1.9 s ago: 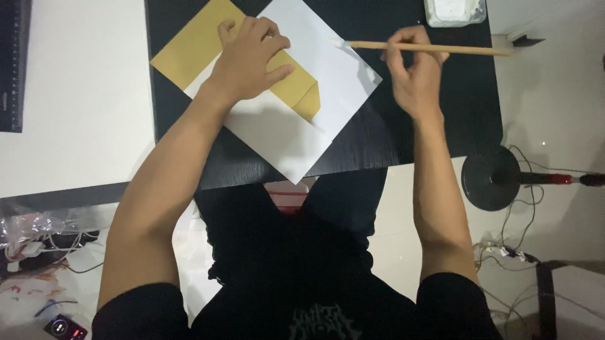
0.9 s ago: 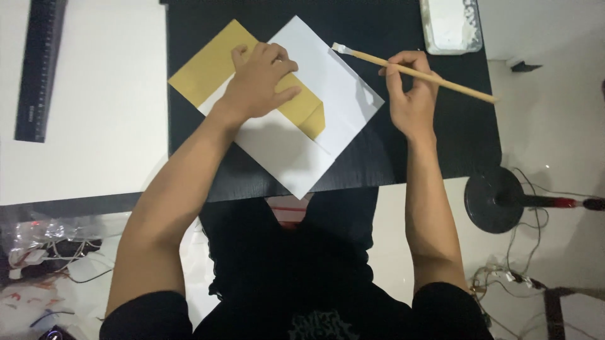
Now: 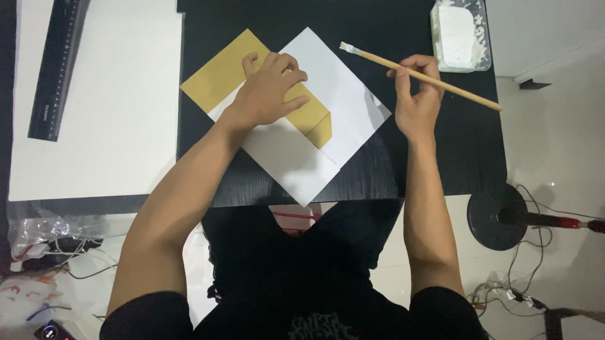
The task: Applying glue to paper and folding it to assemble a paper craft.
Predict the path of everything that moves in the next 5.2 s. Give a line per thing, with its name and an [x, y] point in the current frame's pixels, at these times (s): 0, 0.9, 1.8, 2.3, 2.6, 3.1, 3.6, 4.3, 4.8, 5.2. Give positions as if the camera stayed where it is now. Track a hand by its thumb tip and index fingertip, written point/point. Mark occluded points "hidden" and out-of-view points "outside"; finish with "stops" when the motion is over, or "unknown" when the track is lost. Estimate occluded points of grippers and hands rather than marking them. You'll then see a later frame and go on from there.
wooden glue brush: [421, 77] [431, 103] [487, 125] [486, 114] [454, 109] [511, 108] [470, 85] [460, 86] stops
left hand: [307, 94]/[305, 82] [308, 94]/[305, 82] [308, 95]/[305, 82] [308, 93]/[305, 81] [307, 94]/[305, 81] [309, 94]/[305, 82] [309, 96]/[304, 84] [312, 87]/[307, 78] [248, 157]/[241, 151] [255, 160]/[252, 145]
right hand: [404, 65]/[402, 64] [408, 92]/[407, 93] [460, 115]/[460, 115] [458, 102]/[461, 105] [429, 96]/[422, 102] [493, 93]/[489, 93] [464, 81]/[468, 75] [438, 120]/[451, 111] [388, 156]/[386, 154] [380, 151]/[369, 147]

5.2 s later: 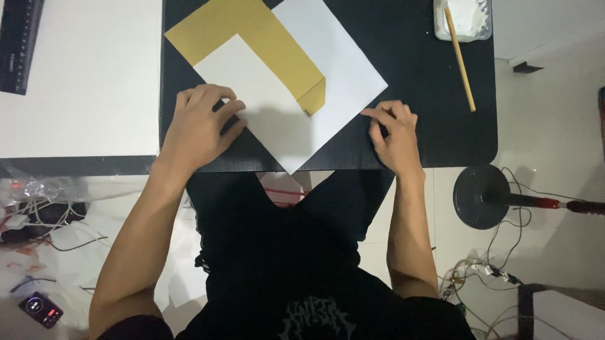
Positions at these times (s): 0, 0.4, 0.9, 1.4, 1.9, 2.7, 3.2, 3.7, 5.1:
white and yellow folded paper craft: [279, 70] [280, 68] [277, 68] [277, 68] [279, 64] [274, 54] [273, 55] [279, 54] [278, 49]
left hand: [242, 124]/[239, 109] [243, 123]/[241, 108] [245, 122]/[239, 109] [248, 122]/[242, 104] [250, 122]/[246, 100] [271, 105]/[273, 83] [279, 109]/[291, 81] [284, 115]/[300, 89] [287, 103]/[290, 74]
right hand: [373, 119]/[361, 115] [390, 108]/[390, 73] [358, 23]/[352, 31] [347, 24]/[354, 36] [349, 10]/[349, 20] [304, 50]/[311, 51] [306, 47]/[312, 52] [333, 10]/[335, 17] [308, 52]/[315, 65]

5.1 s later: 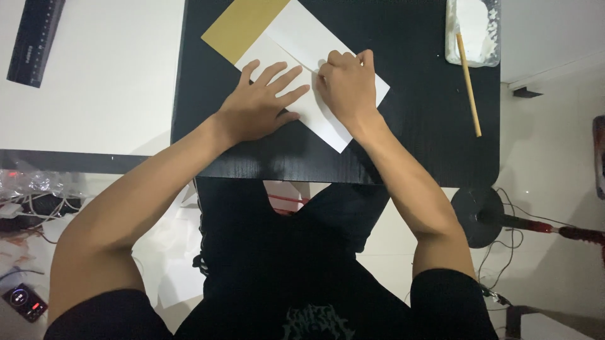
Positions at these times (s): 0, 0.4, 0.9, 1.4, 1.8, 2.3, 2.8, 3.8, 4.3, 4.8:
left hand: [299, 115]/[306, 88] [300, 114]/[306, 86] [298, 117]/[309, 88] [303, 118]/[314, 76] [300, 117]/[311, 74] [293, 95]/[283, 45] [282, 74]/[275, 33] [287, 67]/[263, 25] [280, 62]/[261, 19] [316, 126]/[313, 89]
right hand: [324, 67]/[329, 80] [321, 71]/[327, 81] [326, 84]/[324, 81] [321, 91]/[323, 86] [311, 121]/[337, 84] [340, 139]/[369, 107] [349, 133]/[367, 110] [356, 136]/[360, 118] [354, 142]/[348, 128] [361, 129]/[354, 115]

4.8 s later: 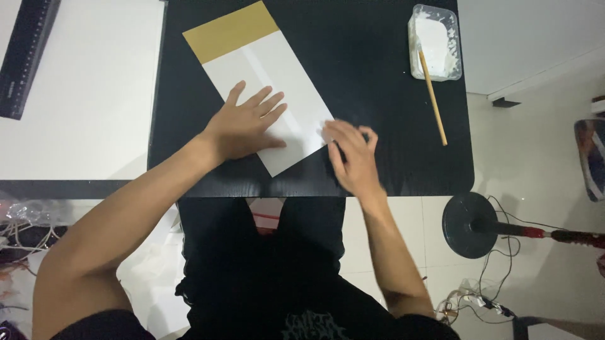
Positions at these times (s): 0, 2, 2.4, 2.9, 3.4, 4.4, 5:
white and yellow folded paper craft: [262, 86] [248, 102] [252, 84] stops
left hand: [288, 143]/[285, 109] [256, 199]/[259, 176] [258, 200]/[269, 167] [258, 194]/[268, 150] [258, 190]/[265, 150] [258, 189]/[265, 156] [258, 191]/[268, 162]

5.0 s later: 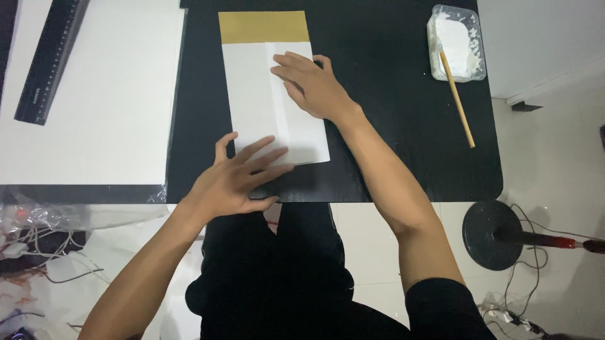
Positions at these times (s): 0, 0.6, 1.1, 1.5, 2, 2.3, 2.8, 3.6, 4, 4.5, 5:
left hand: [279, 198]/[290, 167] [266, 168]/[271, 154] [243, 134]/[247, 123] [243, 132]/[246, 122] [242, 133]/[247, 122] [242, 133]/[247, 124] [243, 134]/[247, 124] [243, 134]/[247, 126] [242, 134]/[241, 127] [292, 129]/[280, 121] [330, 128]/[321, 116]
right hand: [286, 83]/[273, 73] [286, 80]/[276, 70] [255, 221]/[238, 203] [267, 210]/[261, 172] [268, 203]/[279, 162] [264, 200]/[278, 163] [258, 196]/[275, 157] [252, 194]/[267, 157] [252, 194]/[267, 161] stops

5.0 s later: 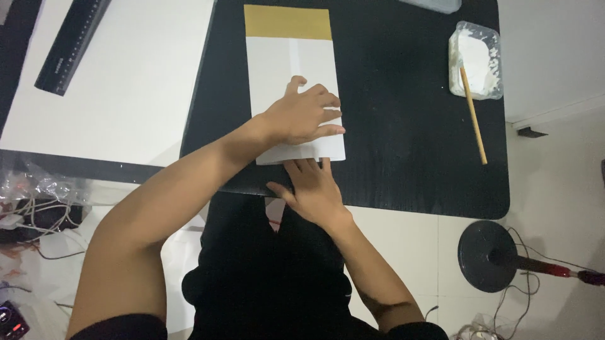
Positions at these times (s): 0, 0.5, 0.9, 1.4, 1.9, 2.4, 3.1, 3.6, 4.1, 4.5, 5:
white and yellow folded paper craft: [293, 83] [291, 82] [293, 81] [291, 81] [291, 80] [291, 80] [289, 75] [289, 76] [289, 71] stops
left hand: [346, 127]/[337, 116] [338, 125]/[328, 113] [273, 125]/[262, 117] [260, 121]/[255, 124] [259, 114]/[254, 117] [258, 109]/[258, 109] [258, 107]/[259, 107] [257, 104]/[257, 103] [255, 101]/[253, 99] [254, 96]/[254, 98] [253, 92]/[253, 100]
right hand: [266, 184]/[280, 155] [264, 183]/[278, 156] [262, 182]/[278, 154] [265, 184]/[277, 154] [269, 174]/[285, 149] [268, 165]/[285, 136] [265, 149]/[283, 120] [307, 131]/[305, 125] [337, 98]/[327, 90] [339, 107]/[329, 92] [334, 110]/[325, 93]

